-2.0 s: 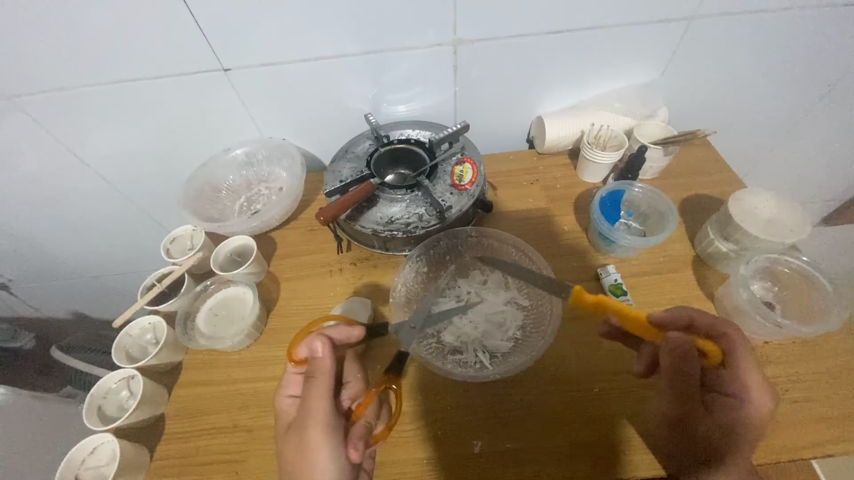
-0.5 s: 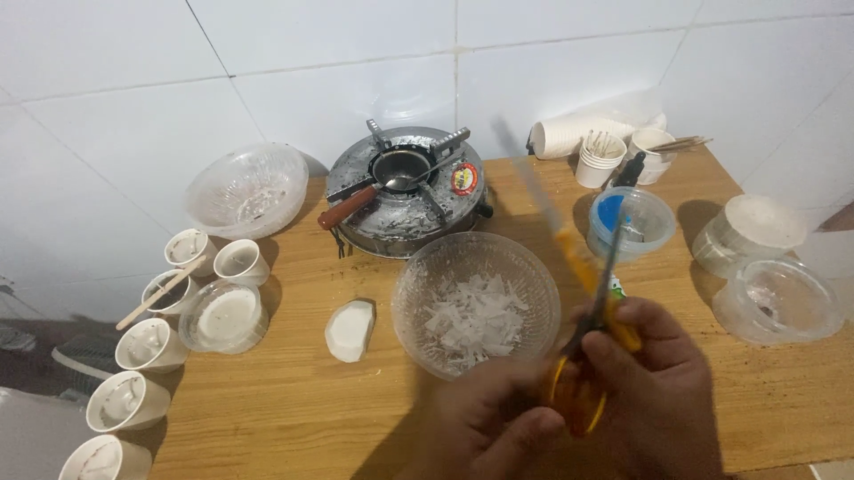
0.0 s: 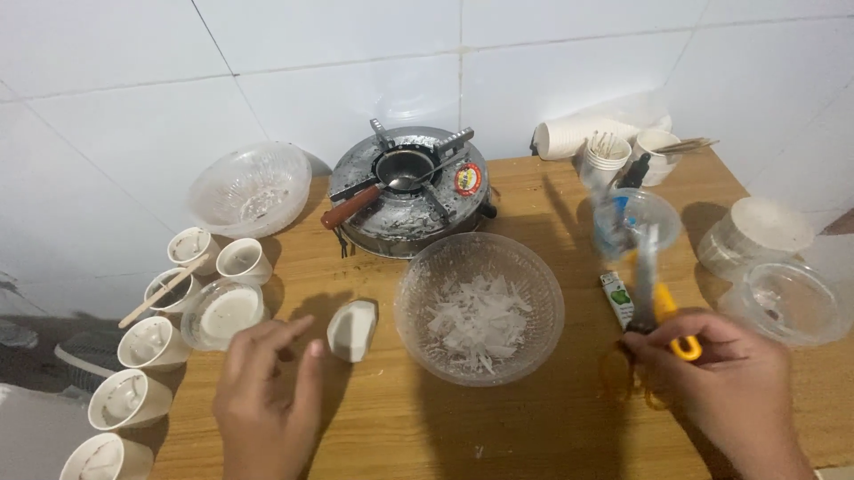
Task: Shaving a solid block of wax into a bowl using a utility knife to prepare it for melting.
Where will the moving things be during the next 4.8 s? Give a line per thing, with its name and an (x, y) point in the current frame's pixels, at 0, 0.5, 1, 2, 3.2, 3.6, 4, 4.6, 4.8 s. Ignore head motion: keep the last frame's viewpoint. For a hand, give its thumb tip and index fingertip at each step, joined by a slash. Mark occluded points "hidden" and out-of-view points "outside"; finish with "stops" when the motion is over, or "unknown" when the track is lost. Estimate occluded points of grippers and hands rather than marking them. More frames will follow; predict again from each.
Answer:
orange-handled scissors: (642, 328) (586, 351) stops
yellow-handled knife: (659, 287) (595, 285) (652, 247) (510, 291) (509, 298) (517, 284) (511, 285) (527, 263) (544, 256)
white wax block: (352, 329) (358, 332) (330, 288) (418, 270) (420, 268) (432, 274) (431, 273) (443, 286) (422, 256)
left hand: (316, 344)/(309, 320) (379, 355)/(349, 297) (330, 292)/(352, 256) (376, 230)/(428, 230) (384, 239)/(424, 247) (400, 243)/(431, 253) (400, 243)/(430, 260) (425, 253)/(443, 261) (419, 263)/(420, 233)
right hand: (626, 339)/(651, 346) (640, 325)/(625, 315) (666, 313)/(632, 266) (523, 307)/(523, 279) (512, 308)/(531, 300) (523, 295)/(539, 291) (517, 293)/(538, 295) (538, 269)/(557, 284) (556, 262)/(569, 274)

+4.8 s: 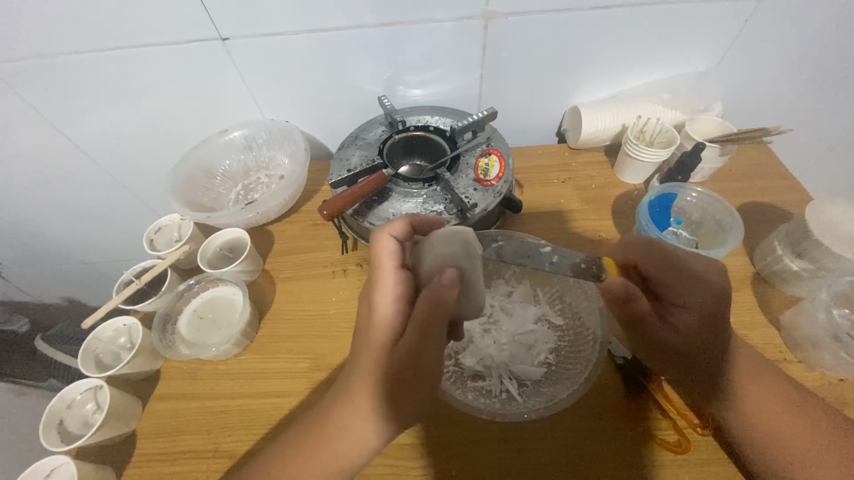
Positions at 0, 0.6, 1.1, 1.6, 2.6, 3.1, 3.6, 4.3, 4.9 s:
yellow-handled knife: (595, 268) (578, 261) (575, 266) (573, 273) (565, 280) (565, 285) (582, 272) (578, 279) (593, 289)
white wax block: (452, 271) (458, 268) (446, 267) (447, 284) (458, 300) (462, 304) (472, 295) (467, 299) (434, 273)
left hand: (443, 275)/(443, 236) (474, 284)/(447, 214) (454, 272)/(437, 232) (452, 295)/(423, 239) (474, 322)/(431, 251) (480, 333)/(434, 250) (471, 319)/(439, 264) (460, 316)/(449, 287) (424, 284)/(416, 218)
right hand: (615, 279)/(624, 291) (591, 273)/(597, 277) (586, 293)/(593, 263) (588, 286)/(586, 272) (570, 304)/(581, 280) (567, 311)/(587, 280) (597, 278)/(591, 273) (590, 301)/(568, 257) (594, 308)/(585, 224)

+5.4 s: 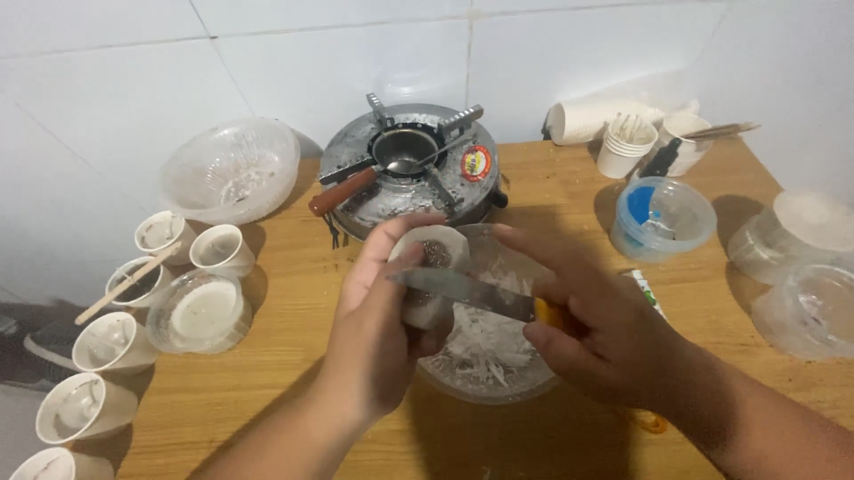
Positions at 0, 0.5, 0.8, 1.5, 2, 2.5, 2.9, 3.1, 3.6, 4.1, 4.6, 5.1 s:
yellow-handled knife: (530, 309) (494, 322) (502, 319) (501, 325) (500, 301) (490, 274) (500, 304) (500, 294) (489, 288) (495, 287) (493, 299) (495, 284)
white wax block: (428, 271) (438, 280) (452, 286) (447, 284) (443, 277) (449, 286) (442, 277) (443, 278) (443, 279) (442, 279) (441, 275) (444, 283)
left hand: (415, 242)/(437, 225) (412, 254)/(442, 231) (429, 261)/(460, 246) (425, 261)/(449, 245) (421, 256)/(443, 248) (419, 255)/(437, 264) (422, 256)/(442, 249) (418, 252)/(444, 247) (436, 250)/(465, 276) (421, 248)/(443, 244) (417, 252)/(440, 245) (420, 246)/(452, 240)
right hand: (534, 326)/(507, 235) (478, 341)/(472, 215) (486, 336)/(472, 229) (489, 342)/(472, 223) (489, 316)/(469, 226) (494, 291)/(457, 227) (487, 318)/(464, 218) (486, 306)/(458, 222) (488, 302)/(457, 222) (489, 300)/(455, 221) (486, 310)/(460, 217) (484, 294)/(450, 224)

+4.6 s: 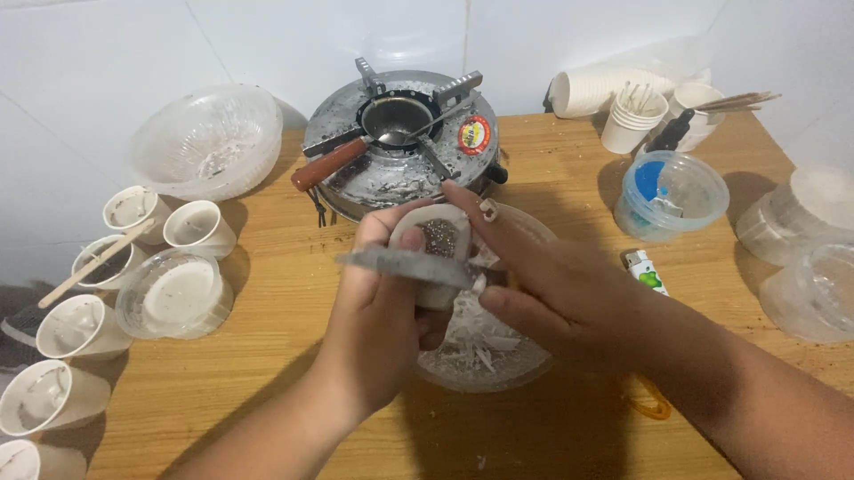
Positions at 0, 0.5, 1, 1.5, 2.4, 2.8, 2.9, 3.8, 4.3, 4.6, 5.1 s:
yellow-handled knife: (491, 277) (494, 261) (489, 277) (478, 255) (482, 245) (481, 264) (481, 270) (482, 262) (474, 235) (480, 279) (474, 235)
left hand: (406, 225)/(432, 218) (410, 219)/(446, 212) (409, 222)/(436, 217) (408, 224)/(438, 210) (405, 214)/(435, 211) (397, 211)/(418, 207) (398, 214)/(425, 211) (397, 212)/(427, 210) (399, 214)/(408, 246) (398, 213)/(429, 204) (399, 215)/(416, 231)
right hand: (483, 290)/(455, 185) (482, 272)/(443, 193) (475, 294)/(456, 183) (478, 269)/(437, 196) (473, 261)/(430, 192) (469, 279)/(437, 175) (468, 285)/(439, 178) (470, 277)/(436, 180) (475, 250)/(432, 189) (463, 292)/(440, 182) (472, 250)/(427, 188)

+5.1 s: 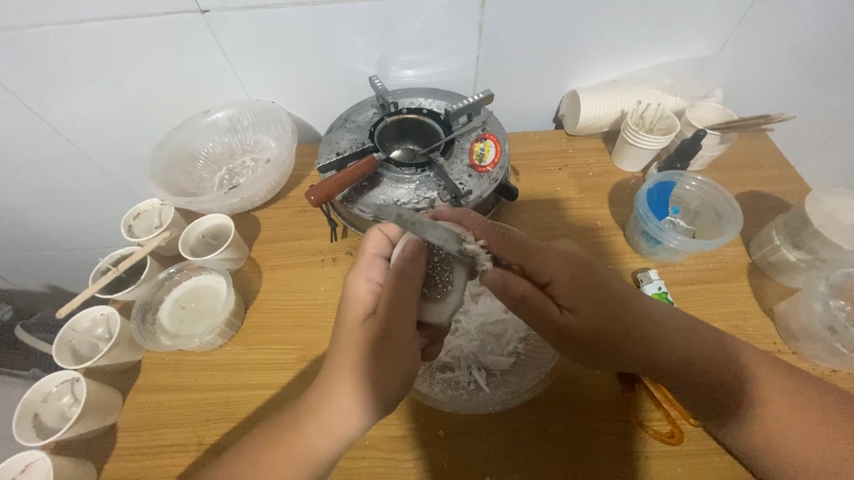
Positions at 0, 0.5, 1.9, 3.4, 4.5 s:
yellow-handled knife: (488, 259) (492, 300) (492, 270) (518, 258) (508, 269)
white wax block: (439, 273) (433, 267) (436, 274) (395, 234) (450, 260)
left hand: (414, 237)/(430, 252) (409, 237)/(437, 232) (417, 229)/(454, 231) (381, 235)/(376, 200) (431, 232)/(457, 223)
right hand: (487, 274)/(442, 211) (479, 316)/(457, 204) (484, 289)/(445, 210) (500, 272)/(494, 216) (513, 282)/(489, 201)

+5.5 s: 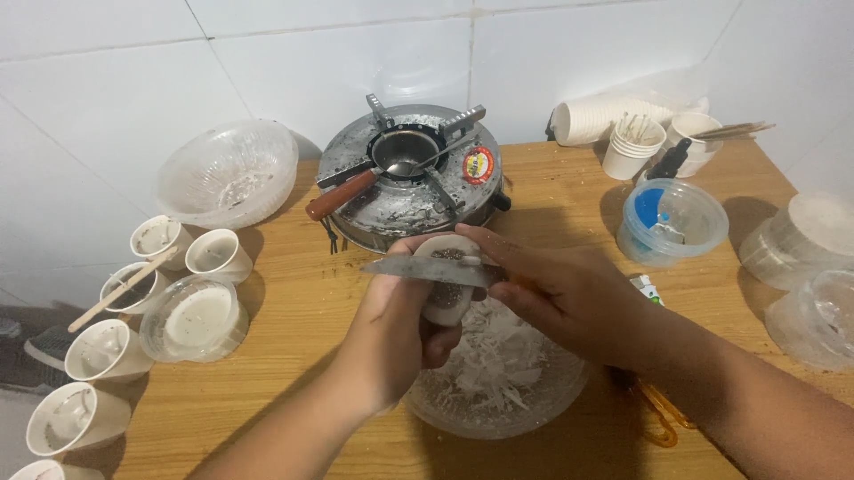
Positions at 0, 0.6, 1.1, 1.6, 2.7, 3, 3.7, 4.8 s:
yellow-handled knife: (496, 276) (492, 257) (504, 279) (495, 259) (505, 287) (503, 274) (500, 292) (502, 284)
left hand: (425, 246)/(452, 255) (428, 253)/(464, 245) (437, 250)/(470, 244) (435, 263)/(446, 288) (473, 299)/(467, 234) (486, 308)/(469, 242) (478, 305)/(466, 236) (479, 303)/(461, 237)
right hand: (500, 289)/(468, 227) (502, 268)/(470, 225) (503, 293)/(473, 228) (505, 273)/(470, 230) (502, 296)/(474, 218) (509, 288)/(469, 226) (502, 305)/(471, 222) (500, 299)/(469, 224)

